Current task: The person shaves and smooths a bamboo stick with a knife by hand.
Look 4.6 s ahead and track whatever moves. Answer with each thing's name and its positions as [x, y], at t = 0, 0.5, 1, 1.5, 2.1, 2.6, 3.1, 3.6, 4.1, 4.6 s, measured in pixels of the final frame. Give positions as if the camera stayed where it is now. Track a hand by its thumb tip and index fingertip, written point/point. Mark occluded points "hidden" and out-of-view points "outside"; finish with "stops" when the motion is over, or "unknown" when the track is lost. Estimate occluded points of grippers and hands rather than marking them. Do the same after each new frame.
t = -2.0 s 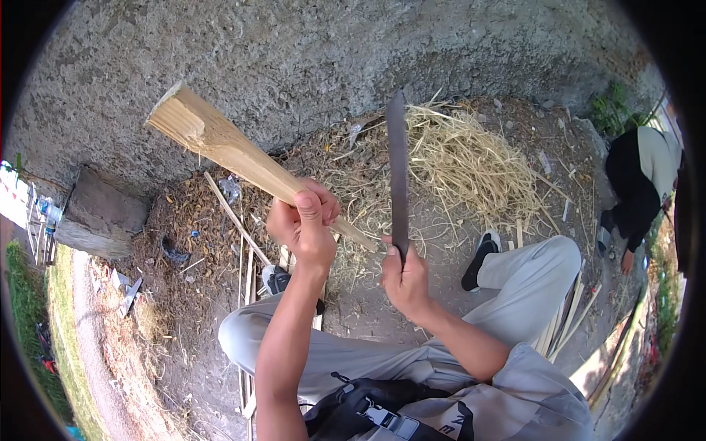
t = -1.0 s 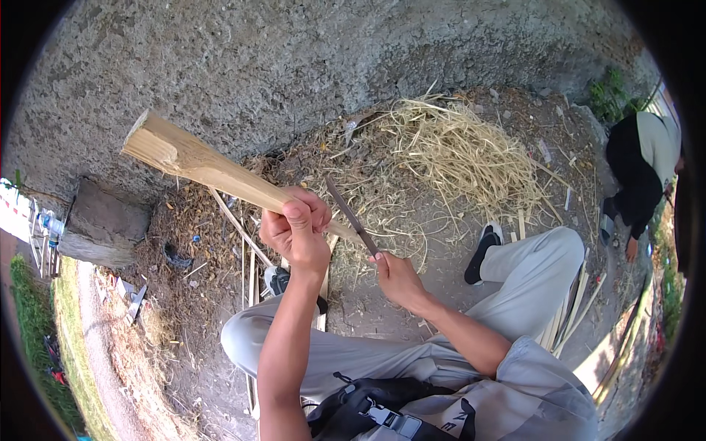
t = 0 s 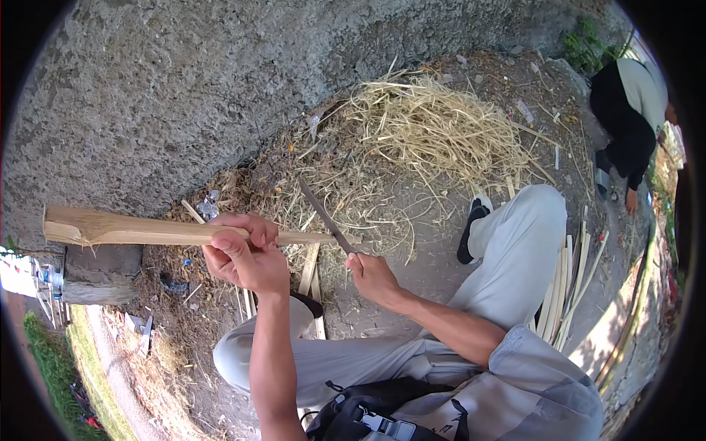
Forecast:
flat bamboo stick: [199, 234] [214, 235] [213, 245] [192, 251] [187, 249] [180, 239] [189, 199] [257, 138] [366, 108] [379, 126]
long knife with wooden handle: [334, 228] [317, 225] [325, 227] [353, 236] [359, 241] [367, 247] [370, 236] [370, 106] [382, 121] [371, 115]
left hand: [208, 235]/[235, 217] [196, 242]/[226, 218] [188, 253]/[219, 229] [183, 256]/[214, 236] [190, 256]/[222, 226] [204, 247]/[236, 222] [198, 201]/[234, 193] [263, 141]/[276, 128] [352, 140]/[348, 133] [354, 148]/[342, 131]
right hand: [351, 255]/[354, 265] [343, 258]/[347, 269] [347, 259]/[350, 266] [364, 259]/[370, 265] [369, 261]/[373, 265] [379, 270]/[383, 274] [372, 250]/[377, 263] [379, 147]/[383, 153] [357, 173]/[372, 164] [363, 189]/[378, 177]

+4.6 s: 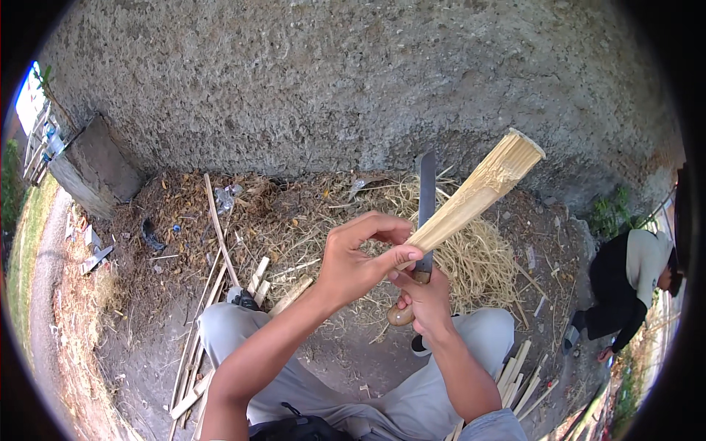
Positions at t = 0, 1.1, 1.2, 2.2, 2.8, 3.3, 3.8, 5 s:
flat bamboo stick: [432, 233] [435, 207] [435, 204] [417, 187] [407, 191] [396, 192] [406, 192] [405, 196]
long knife with wooden handle: [426, 218] [424, 241] [424, 239] [414, 227] [415, 222] stops
left hand: [416, 242]/[413, 225] [428, 198]/[427, 187] [425, 194]/[426, 184] [440, 136]/[435, 109] [410, 121]/[432, 114] [402, 103]/[416, 92] [414, 135]/[420, 112] [405, 121]/[421, 113]
right hand: [390, 270]/[405, 267] [388, 257]/[404, 258] [388, 255]/[405, 256] [378, 247]/[398, 248] stops

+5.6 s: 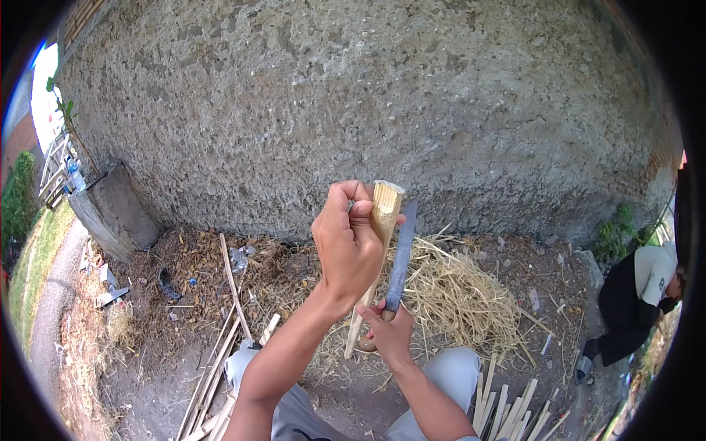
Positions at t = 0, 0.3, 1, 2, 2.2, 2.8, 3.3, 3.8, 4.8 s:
flat bamboo stick: [376, 270] [364, 291] [354, 282] [400, 260] [395, 269] [387, 265] [388, 270] [386, 270] [381, 260]
long knife with wooden handle: [398, 276] [394, 269] [382, 265] [408, 289] [410, 290] [400, 295] [400, 295] [393, 293] [388, 291]
left hand: [361, 194]/[371, 199] [343, 188]/[358, 189] [328, 180]/[336, 179] [378, 230]/[371, 215] [409, 247]/[400, 221] [379, 238]/[380, 232] [383, 246]/[380, 234] [384, 262]/[397, 248] [383, 276]/[386, 234]
right hand: [361, 304]/[378, 309] [358, 304]/[376, 310] [350, 304]/[367, 311] [376, 300]/[391, 306] [377, 302]/[394, 308] [368, 308]/[384, 314] [370, 309]/[385, 313] [368, 313]/[379, 312] [356, 314]/[370, 313]

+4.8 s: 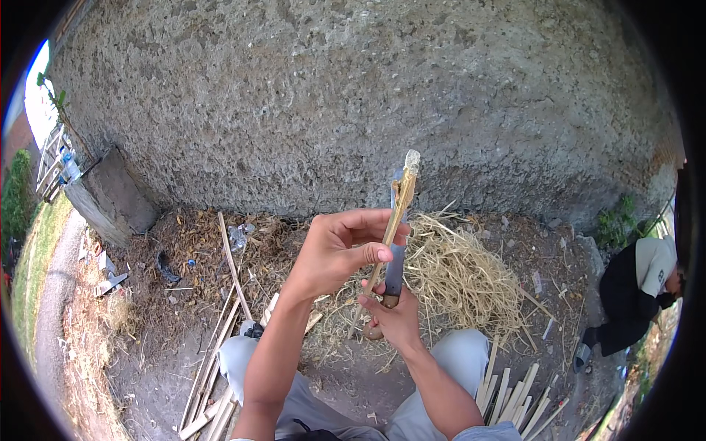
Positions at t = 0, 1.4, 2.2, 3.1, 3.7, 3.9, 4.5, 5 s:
flat bamboo stick: [389, 237] [394, 272] [273, 211] [329, 224] [325, 230] [330, 228] [332, 221] [342, 227]
long knife with wooden handle: [394, 270] [459, 284] [358, 317] [354, 346] [388, 324] [388, 326] [379, 323] [373, 281]
left hand: [395, 255]/[398, 209] [366, 262]/[361, 249] [321, 226]/[315, 227] [350, 275]/[346, 269] [350, 281]/[339, 272] [352, 277]/[337, 238] [338, 233]/[339, 221] [340, 239]/[334, 228]
right hand: [361, 294]/[376, 292] [485, 256]/[477, 262] [342, 332]/[341, 335] [370, 366]/[370, 366] [406, 337]/[403, 333] [405, 339]/[403, 335] [392, 338]/[393, 333] [366, 303]/[375, 276]

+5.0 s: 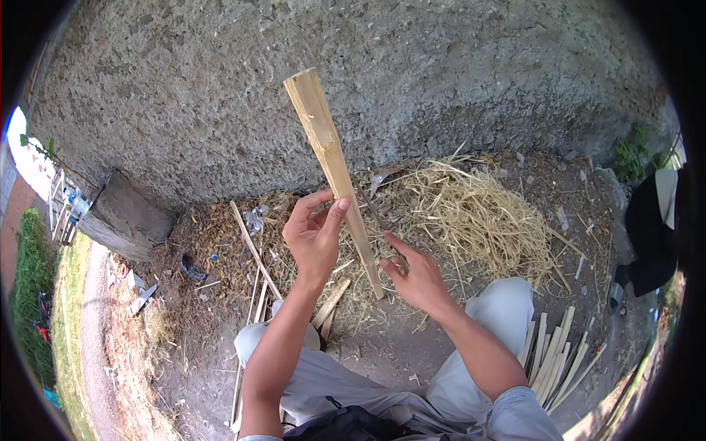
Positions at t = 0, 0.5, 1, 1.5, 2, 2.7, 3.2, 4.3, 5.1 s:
flat bamboo stick: [341, 185] [354, 195] [355, 196] [351, 198] [347, 209] [348, 208] [348, 207] [359, 207] [342, 214]
long knife with wooden handle: [388, 237] [384, 229] [383, 231] [379, 233] [383, 260] [383, 262] [384, 264] [345, 216] [378, 266]
left hand: [341, 199]/[333, 189] [331, 191]/[341, 191] [350, 206]/[345, 185] [306, 186]/[321, 186] [347, 182]/[312, 167] [333, 180]/[311, 174] [326, 166]/[289, 144] [156, 157]/[176, 150] [320, 199]/[318, 166]
right hand: [385, 261]/[390, 231] [374, 248]/[381, 240] [373, 251]/[379, 243] [370, 254]/[376, 247] [368, 259]/[372, 253] [369, 259]/[374, 254] [369, 257]/[373, 252] [369, 260]/[374, 253] [365, 262]/[369, 256]

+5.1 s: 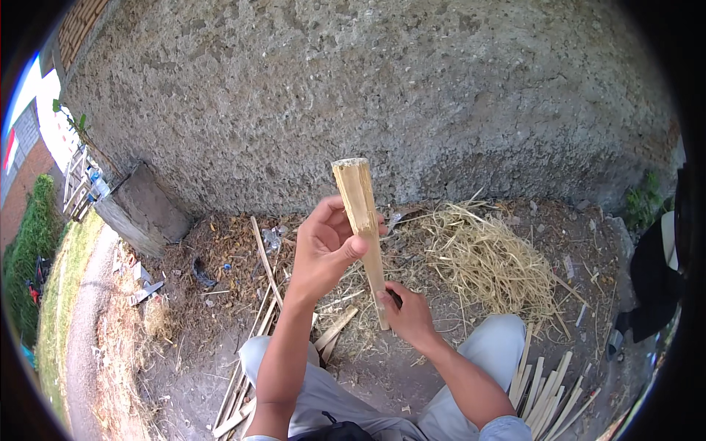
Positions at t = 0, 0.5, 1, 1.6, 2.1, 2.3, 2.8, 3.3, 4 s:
flat bamboo stick: [368, 243] [330, 242] [322, 257] [331, 264] [343, 265] [342, 268] [344, 270] [346, 270] [355, 271]
long knife with wooden handle: [392, 295] [409, 266] [375, 277] [362, 284] [368, 279] [358, 271] [359, 265] [372, 281] [377, 283]
left hand: [358, 226]/[357, 197] [334, 212]/[338, 209] [306, 208]/[303, 236] [328, 209]/[314, 237] [344, 221]/[319, 241] [345, 225]/[319, 244] [358, 231]/[328, 251] [356, 226]/[330, 246] [368, 228]/[339, 250]
right hand: [380, 291]/[384, 286] [402, 283]/[404, 283] [381, 305]/[380, 304] [376, 306]/[376, 316] [374, 306]/[369, 324] [369, 305]/[364, 321] [366, 298]/[361, 312] [373, 309]/[370, 325] [376, 312]/[375, 328]

